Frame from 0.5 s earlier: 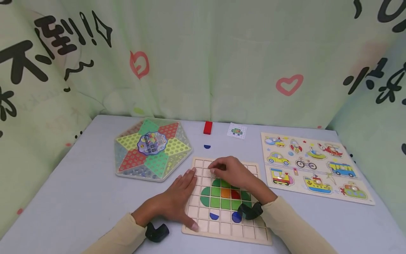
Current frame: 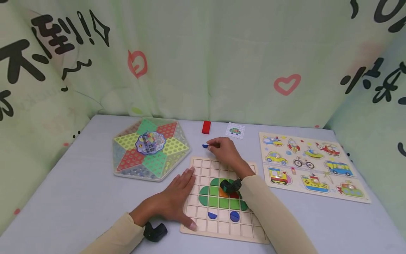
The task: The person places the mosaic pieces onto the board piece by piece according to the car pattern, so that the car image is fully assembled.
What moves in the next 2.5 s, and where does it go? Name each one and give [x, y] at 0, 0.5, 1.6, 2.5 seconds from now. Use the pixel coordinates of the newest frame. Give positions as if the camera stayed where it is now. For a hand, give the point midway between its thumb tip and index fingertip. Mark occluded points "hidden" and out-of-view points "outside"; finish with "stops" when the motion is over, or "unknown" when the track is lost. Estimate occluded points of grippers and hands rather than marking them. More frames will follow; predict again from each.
blue semicircle mosaic piece: [205, 146] [204, 144] [214, 151] [215, 188]
right hand: [212, 146] [208, 144] [220, 151] [221, 185]

